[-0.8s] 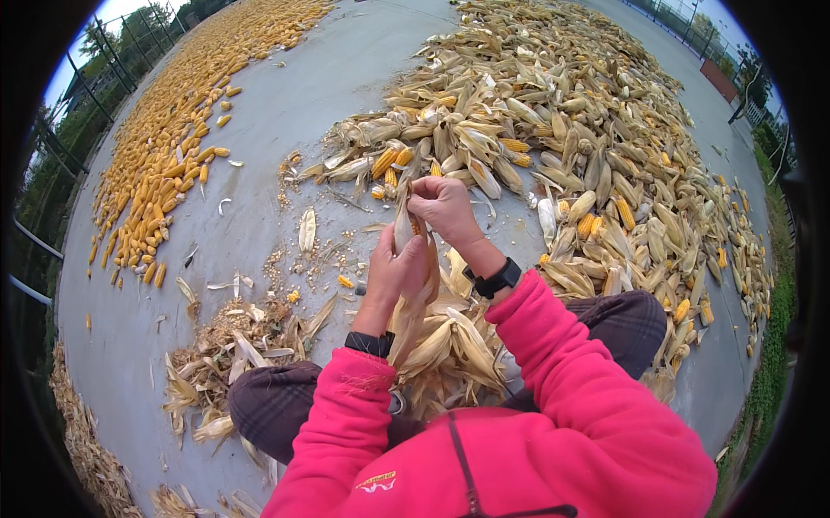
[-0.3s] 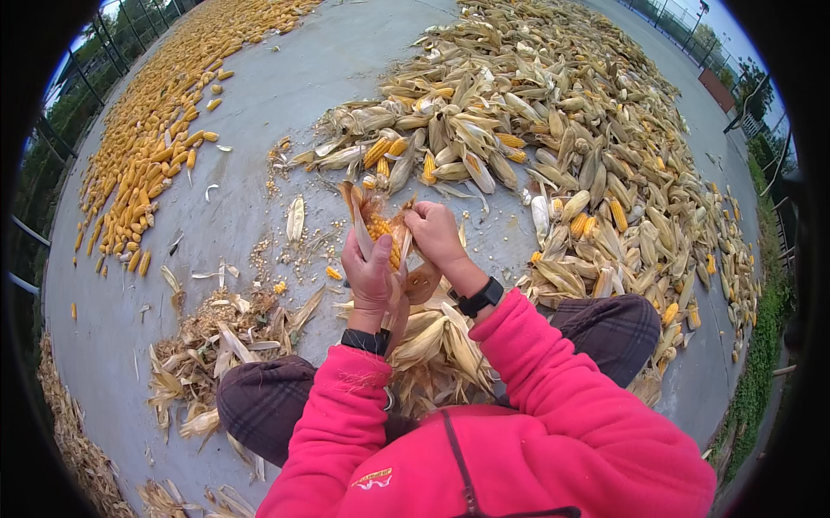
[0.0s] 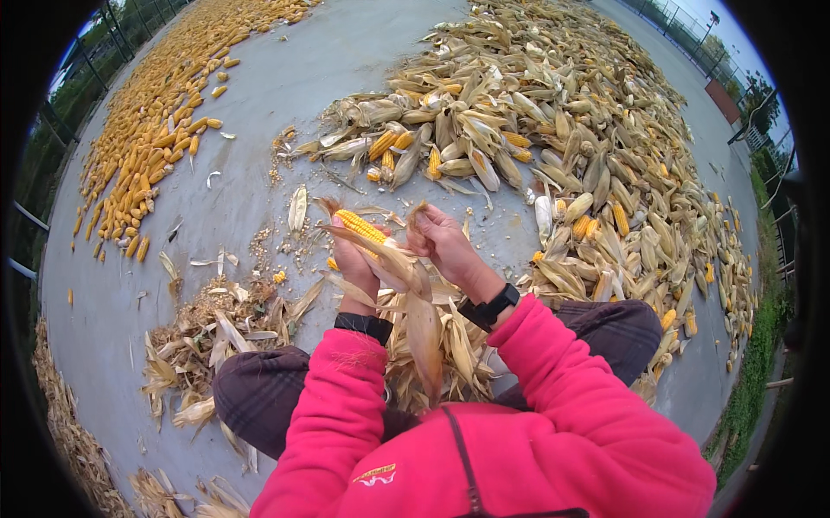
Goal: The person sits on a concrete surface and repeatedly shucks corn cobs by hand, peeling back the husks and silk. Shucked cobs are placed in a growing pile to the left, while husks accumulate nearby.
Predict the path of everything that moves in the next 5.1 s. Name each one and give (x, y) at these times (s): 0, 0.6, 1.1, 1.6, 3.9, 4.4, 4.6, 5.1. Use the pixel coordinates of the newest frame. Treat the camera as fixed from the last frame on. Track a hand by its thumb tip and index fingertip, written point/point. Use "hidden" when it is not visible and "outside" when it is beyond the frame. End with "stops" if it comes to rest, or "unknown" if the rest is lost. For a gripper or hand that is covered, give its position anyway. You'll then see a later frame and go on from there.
large yellow corn ear: (367, 236) (382, 249) (391, 237) (433, 221) hidden hidden hidden hidden
pair of shucked corn cobs: (389, 142) (389, 142) (389, 142) (389, 142) (274, 134) hidden hidden hidden
short broken corn cob pieces: (383, 167) (383, 167) (383, 167) (383, 167) hidden (366, 182) (376, 181) (336, 144)
left hand: (332, 218)/(362, 220) (348, 214)/(370, 216) (335, 239)/(348, 238) (430, 276)/(420, 252) (401, 317)/(391, 315) (402, 318)/(386, 312) (401, 319)/(385, 313) (399, 320)/(385, 319)
right hand: (422, 214)/(407, 221) (387, 288)/(386, 252) (376, 251)/(382, 227) (448, 196)/(435, 198) (324, 165)/(320, 167) (383, 205)/(376, 195) (373, 194)/(384, 195) (326, 151)/(332, 151)

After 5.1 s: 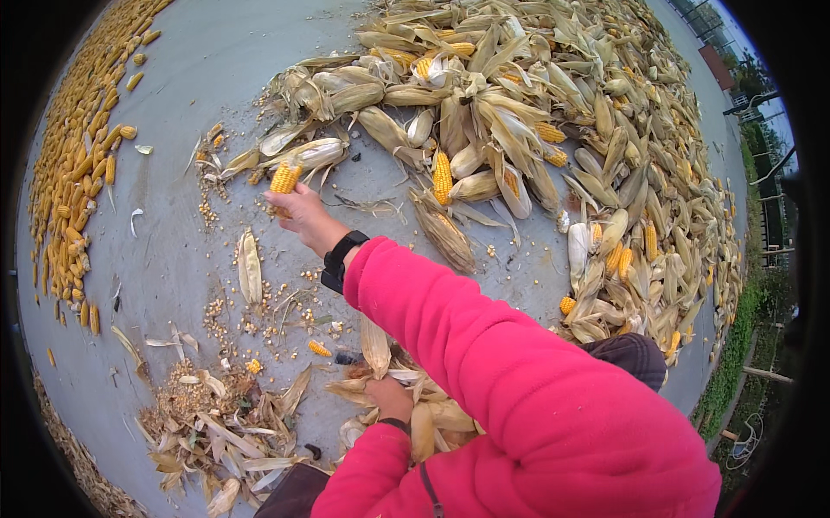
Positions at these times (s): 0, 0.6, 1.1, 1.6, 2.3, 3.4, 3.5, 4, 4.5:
corn ear with brownish husk: (444, 233) (444, 233) (444, 233) (399, 353) (414, 453) (430, 337) (431, 344) (446, 397) (393, 442)
left hand: (406, 383)/(388, 382) (397, 383)/(385, 379) (397, 376)/(379, 377) (379, 351)/(373, 339) (423, 506)/(413, 502) (291, 391)/(308, 377) (300, 399)/(282, 398) (471, 457)/(459, 417) (463, 414)/(454, 399)
right hand: (268, 201)/(280, 183) (430, 192)/(444, 182) (404, 265)/(409, 212) (407, 401)/(415, 357) (443, 509)/(450, 492) (486, 382)/(472, 361) (476, 390)/(477, 360) (482, 429)/(467, 407) (405, 472)/(397, 457)

